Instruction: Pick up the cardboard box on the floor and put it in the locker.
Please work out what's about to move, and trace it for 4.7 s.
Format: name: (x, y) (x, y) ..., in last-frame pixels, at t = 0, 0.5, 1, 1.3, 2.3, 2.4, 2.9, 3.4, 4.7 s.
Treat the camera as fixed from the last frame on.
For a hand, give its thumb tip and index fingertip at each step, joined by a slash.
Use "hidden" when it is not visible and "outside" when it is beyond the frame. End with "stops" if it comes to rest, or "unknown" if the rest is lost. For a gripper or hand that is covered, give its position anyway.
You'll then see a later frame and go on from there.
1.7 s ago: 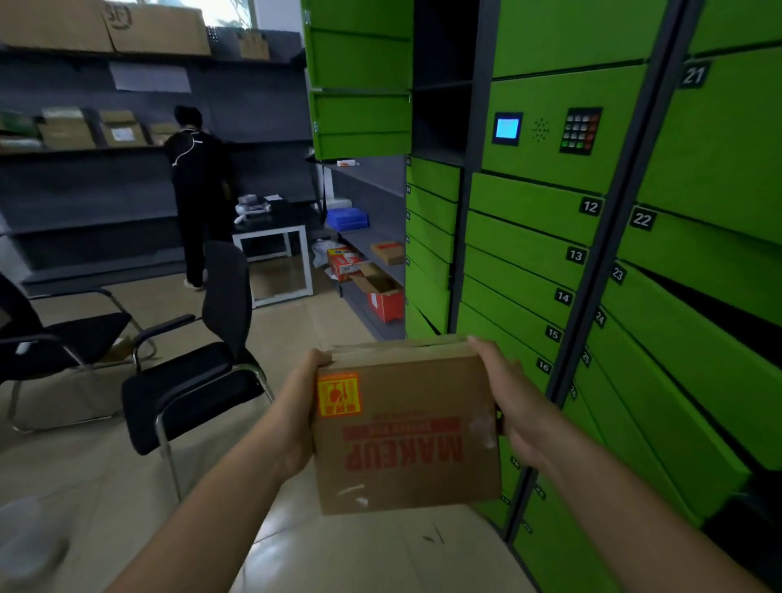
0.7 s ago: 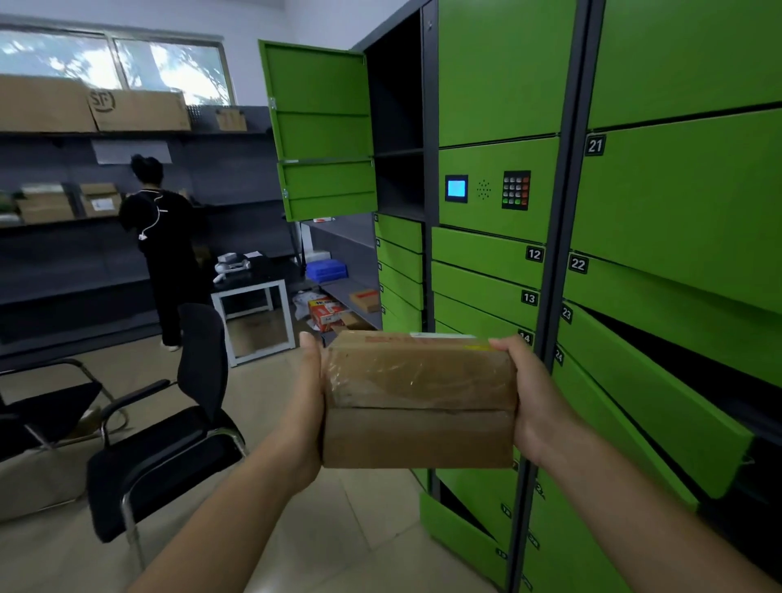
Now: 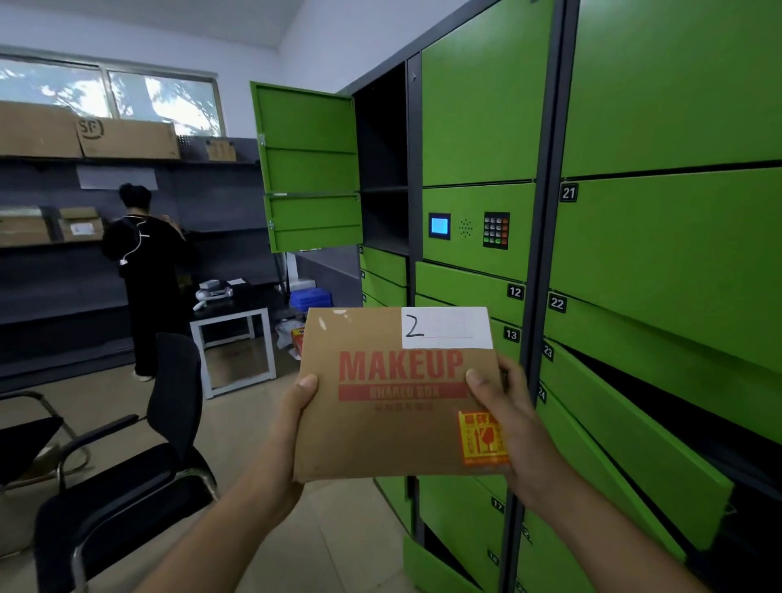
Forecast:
cardboard MAKEUP box: (398, 391) (430, 365) (558, 350) (660, 361) outside outside outside hidden outside
left hand: (308, 376)/(347, 379) (318, 345)/(362, 353) (416, 312)/(453, 325) (496, 301)/(530, 306) outside outside outside unknown
right hand: (470, 378)/(472, 356) (567, 336)/(535, 297) outside/(729, 267) outside unknown

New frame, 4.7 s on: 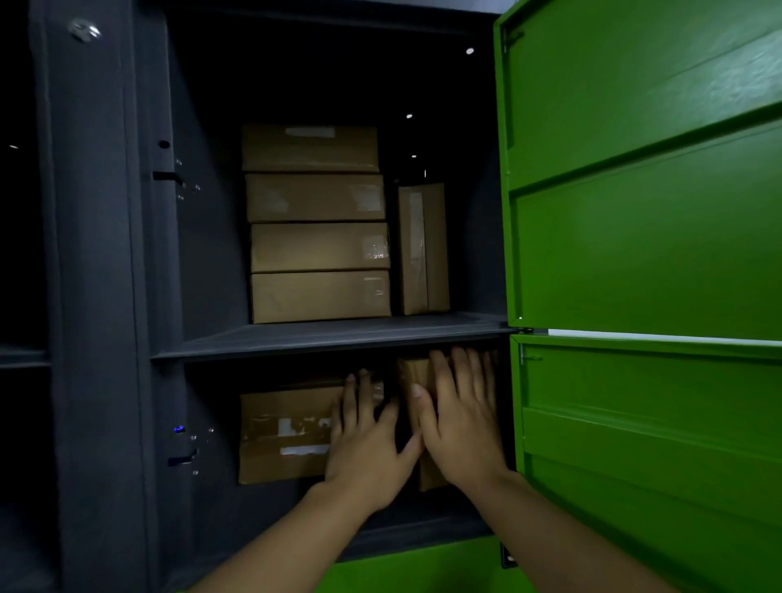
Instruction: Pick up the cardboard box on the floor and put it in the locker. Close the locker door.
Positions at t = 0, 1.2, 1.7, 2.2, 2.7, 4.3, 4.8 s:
short green locker door 31: (660, 452) (660, 452) (660, 452) (781, 521) (592, 510) (367, 443) (320, 466)
left hand: (420, 426)/(396, 384) (212, 527)/(202, 461) unknown
right hand: (421, 385)/(436, 356) (698, 504)/(670, 441) unknown

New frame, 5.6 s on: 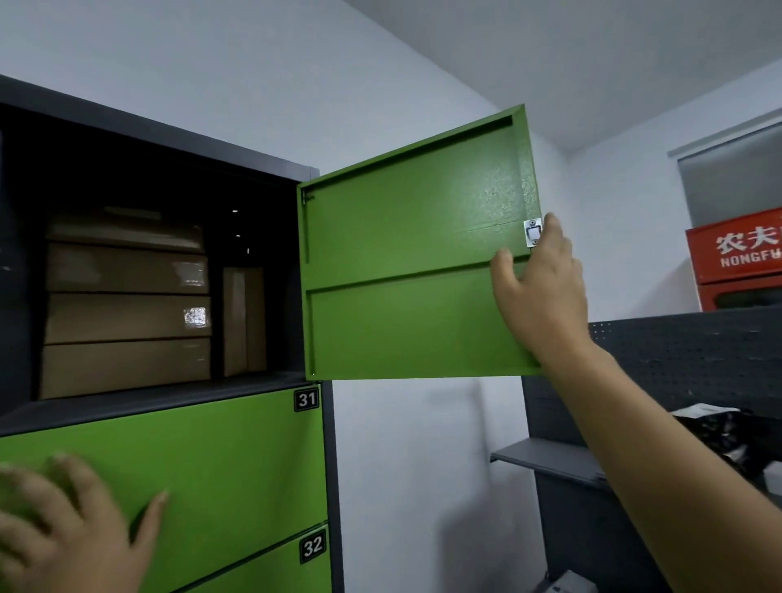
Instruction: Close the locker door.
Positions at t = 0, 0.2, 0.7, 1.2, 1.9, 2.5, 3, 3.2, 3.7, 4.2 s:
large green locker door 30: (418, 259) (419, 257) (422, 257) (401, 245) (179, 245) (180, 274) stops
left hand: (173, 488)/(82, 447) (172, 493)/(100, 439) (181, 448)/(143, 390) (151, 466)/(120, 401) outside outside outside outside outside outside
right hand: (505, 253)/(549, 215) (516, 253)/(539, 222) (531, 261)/(537, 222) (478, 241)/(481, 217) outside/(91, 207) outside/(22, 290) outside/(29, 296) outside/(30, 299) outside/(20, 295) (32, 393)/(44, 343)

